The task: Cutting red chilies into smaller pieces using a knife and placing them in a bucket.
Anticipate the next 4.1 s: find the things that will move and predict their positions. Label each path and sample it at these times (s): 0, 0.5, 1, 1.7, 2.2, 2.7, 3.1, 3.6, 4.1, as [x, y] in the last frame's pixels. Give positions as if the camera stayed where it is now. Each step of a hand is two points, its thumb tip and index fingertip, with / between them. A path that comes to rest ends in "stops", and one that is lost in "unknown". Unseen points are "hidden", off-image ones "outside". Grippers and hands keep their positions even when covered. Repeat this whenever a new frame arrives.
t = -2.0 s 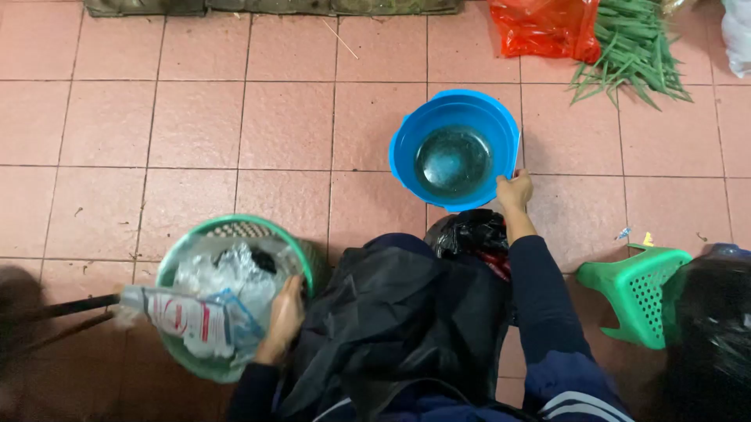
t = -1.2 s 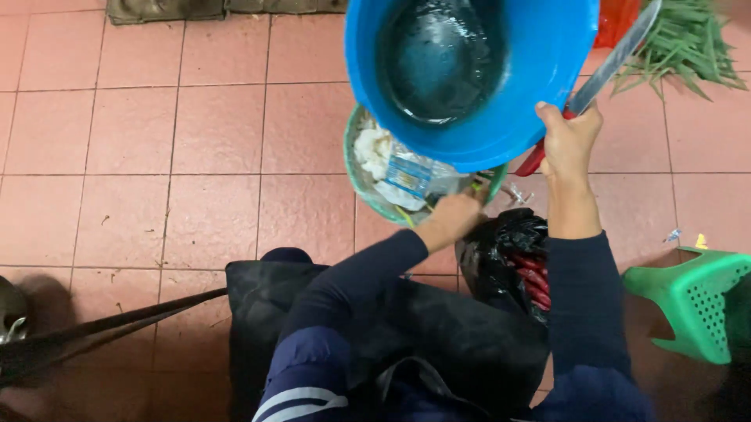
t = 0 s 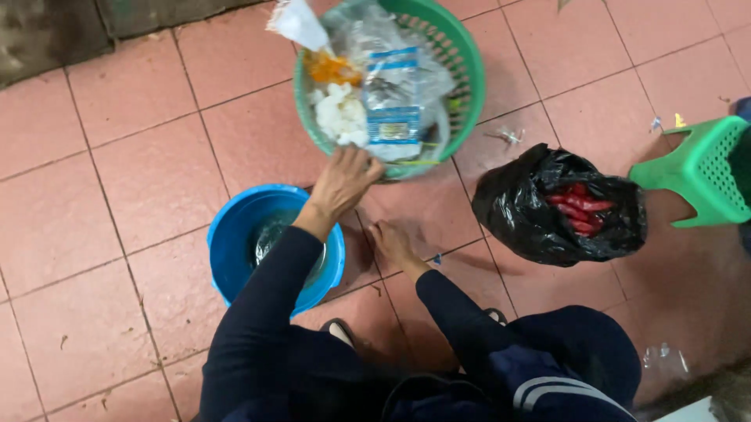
green waste basket: [390, 84] [280, 54] [305, 50] [307, 68] [296, 64] [372, 143] [377, 174] stops
red-handled knife: [382, 131] [417, 99] [409, 55] [477, 157] [471, 173] [452, 249] [443, 250] [451, 259] [566, 153]
white and red seasoning packet: [385, 13] [385, 13] [385, 13] [385, 13] [385, 13] [465, 272] [452, 279] [428, 287] [518, 192]
clear wrapper with blue label: [393, 100] [290, 61] [313, 58] [326, 77] [318, 69] [388, 158] [404, 207] [381, 203] [392, 223]
small clear plastic scrap: [507, 137] [507, 137] [507, 137] [507, 137] [485, 175] hidden hidden hidden hidden
left hand: [369, 165]/[374, 159] [330, 142]/[306, 141] [347, 142]/[323, 145] [347, 159]/[324, 162] [342, 145]/[324, 139] [410, 215]/[406, 202] [421, 230]/[421, 202] [361, 203]/[355, 204] [369, 216]/[367, 208]
right hand: [368, 226]/[379, 232] [417, 113]/[420, 100] [412, 68]/[411, 67] [468, 169]/[479, 169] [470, 181]/[474, 184] [452, 260]/[456, 258] [446, 274]/[451, 250] [448, 268]/[455, 270] [552, 180]/[574, 174]

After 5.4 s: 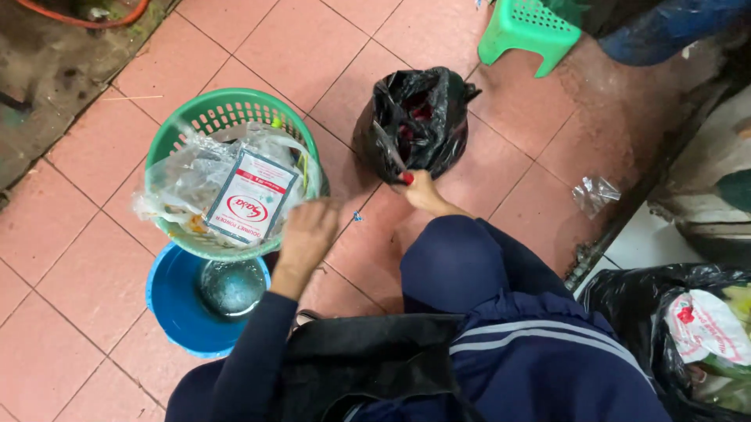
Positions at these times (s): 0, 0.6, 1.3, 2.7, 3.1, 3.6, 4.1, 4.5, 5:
green waste basket: [232, 173] [232, 173] [231, 152] [230, 187] stops
red-handled knife: [398, 164] [417, 131] [446, 131] [239, 171] [239, 174] [237, 157] [289, 178] [246, 169] [205, 195]
black plastic bag of chilies: [417, 123] [401, 147] [384, 178] stops
red chili: hidden hidden [433, 132] [209, 197] [185, 201] [170, 205] [119, 216] [136, 204] [166, 190]
left hand: [339, 213]/[338, 206] [379, 184]/[383, 178] [245, 210]/[208, 212] [198, 193]/[186, 186] [180, 197]/[127, 208] [199, 205]/[198, 197] [141, 213]/[98, 204] [153, 203]/[127, 195] [187, 190]/[162, 176]
right hand: [392, 189]/[400, 188] [426, 151]/[426, 143] [432, 144]/[444, 133] [233, 192]/[225, 178] [219, 194]/[212, 187] [221, 188]/[220, 186] [268, 196]/[274, 182] [248, 190]/[246, 160] [193, 205]/[175, 182]

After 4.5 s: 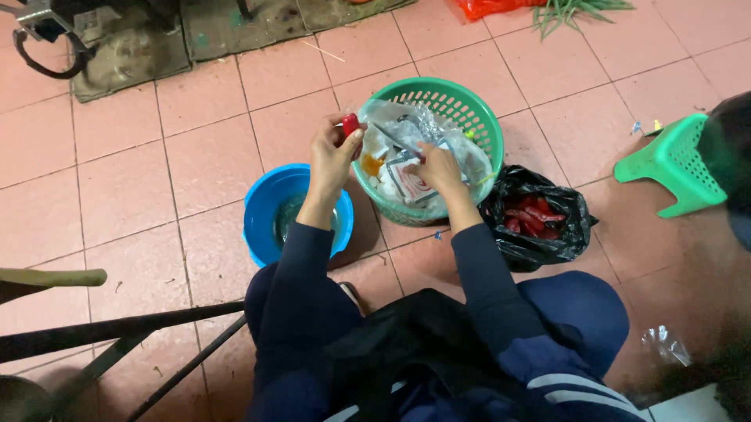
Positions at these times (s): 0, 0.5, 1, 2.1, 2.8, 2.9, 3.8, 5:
red-handled knife: [415, 154] [423, 148] [407, 151] [437, 158] [453, 154] [454, 150] [438, 148] [462, 168]
red chili: [351, 125] [384, 129] [394, 136] [357, 131] [374, 148] [381, 154] [404, 148] [383, 179]
left hand: [363, 133]/[349, 116] [396, 138]/[391, 117] [397, 149]/[398, 134] [356, 150]/[350, 132] [378, 169]/[370, 152] [384, 173]/[378, 158] [413, 181]/[402, 161] [373, 163]/[369, 165]
right hand: [406, 170]/[417, 147] [412, 149]/[410, 126] [401, 153]/[404, 152] [406, 154]/[418, 153] [433, 141]/[431, 147] [435, 138]/[432, 143] [410, 166]/[414, 141] [426, 171]/[432, 170]

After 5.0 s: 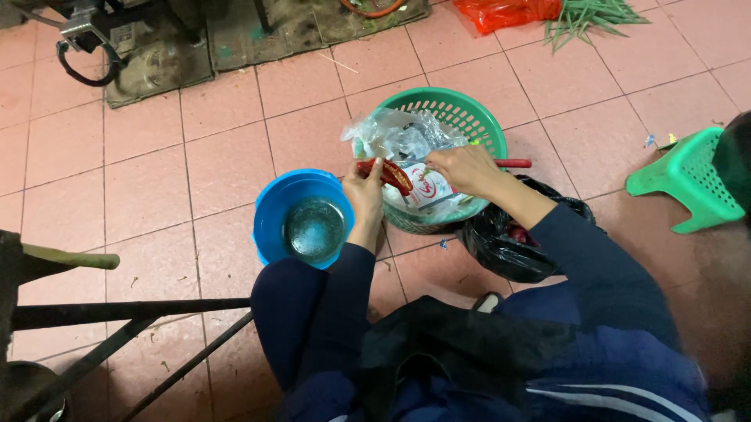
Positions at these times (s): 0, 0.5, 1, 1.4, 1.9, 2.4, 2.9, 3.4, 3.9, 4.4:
red-handled knife: [464, 163] [463, 161] [467, 167] [468, 175] [449, 163] [458, 169] [404, 160] [365, 162] [568, 170] [551, 236]
red chili: [387, 173] [396, 177] [387, 172] [392, 172] [384, 165] [379, 170] [391, 163] [296, 182] [295, 255] [295, 255]
left hand: [378, 159]/[374, 161] [396, 165]/[393, 163] [390, 160]/[388, 156] [393, 161]/[389, 156] [381, 157]/[375, 151] [376, 162]/[372, 151] [391, 168]/[390, 160] [310, 182]/[276, 191] [313, 190]/[289, 187] [340, 187]/[318, 174]
right hand: [428, 166]/[434, 166] [431, 167]/[437, 164] [434, 166]/[442, 166] [438, 173]/[438, 174] [439, 174]/[452, 174] [437, 169]/[447, 180] [402, 166]/[400, 155] [341, 180]/[339, 148] [552, 173]/[546, 177] [535, 243]/[545, 238]

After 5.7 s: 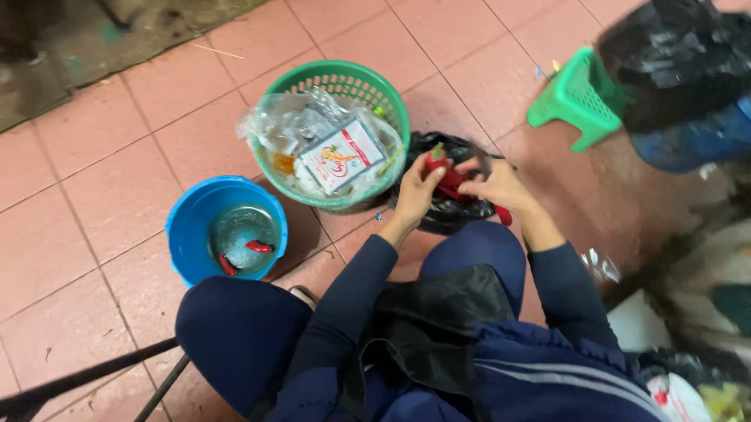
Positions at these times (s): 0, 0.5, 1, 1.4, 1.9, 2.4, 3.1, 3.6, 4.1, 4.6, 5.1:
red-handled knife: [493, 188] [379, 112] [350, 131] [336, 137] [345, 154] [344, 142] [362, 136] [351, 148] [357, 149] [357, 148] [342, 159]
red chili: [438, 164] [343, 146] [304, 152] [305, 144] [300, 141] [289, 138] [287, 126] [313, 147] [319, 153] [302, 141] [298, 136]
left hand: [445, 168]/[442, 150] [366, 156]/[351, 132] [294, 146]/[286, 128] [316, 147]/[297, 129] [317, 149]/[297, 137] [305, 145]/[287, 132] [297, 142]/[273, 129] [311, 152]/[288, 140] [313, 161]/[314, 140] [303, 150]/[288, 131] [304, 152]/[273, 132]
right hand: [462, 192]/[462, 171] [349, 130]/[358, 133] [333, 133]/[336, 135] [325, 139]/[317, 124] [323, 147]/[315, 133] [331, 148]/[336, 142] [331, 124]/[346, 139] [327, 170]/[331, 153] [338, 148]/[315, 137] [339, 146]/[334, 139] [329, 159]/[308, 142]

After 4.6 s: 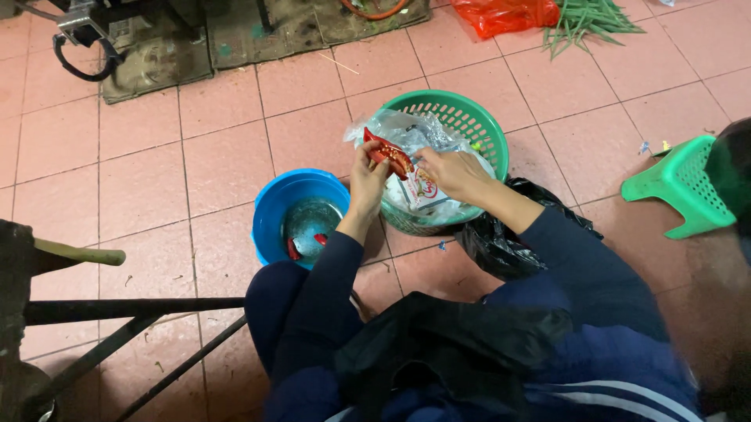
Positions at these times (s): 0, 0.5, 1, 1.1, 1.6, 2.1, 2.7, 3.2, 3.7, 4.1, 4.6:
red-handled knife: [440, 171] [424, 177] [414, 168] [418, 169] [447, 176] [440, 169] [437, 173] [438, 176] [434, 181] stops
left hand: [387, 161]/[378, 142] [386, 164]/[364, 140] [387, 161]/[360, 158] [378, 155]/[362, 157] [389, 158]/[370, 151] [390, 150]/[380, 142] [371, 149]/[367, 148] [369, 150]/[366, 150] [361, 158]/[361, 161] [361, 161]/[360, 164] [364, 163]/[364, 166]
right hand: [424, 165]/[420, 158] [413, 174]/[397, 155] [403, 166]/[395, 145] [407, 166]/[398, 146] [409, 170]/[411, 153] [417, 159]/[419, 176] [419, 171]/[406, 145] [417, 173]/[402, 151] [410, 179]/[397, 158] [407, 177]/[394, 158] [408, 166]/[396, 157]

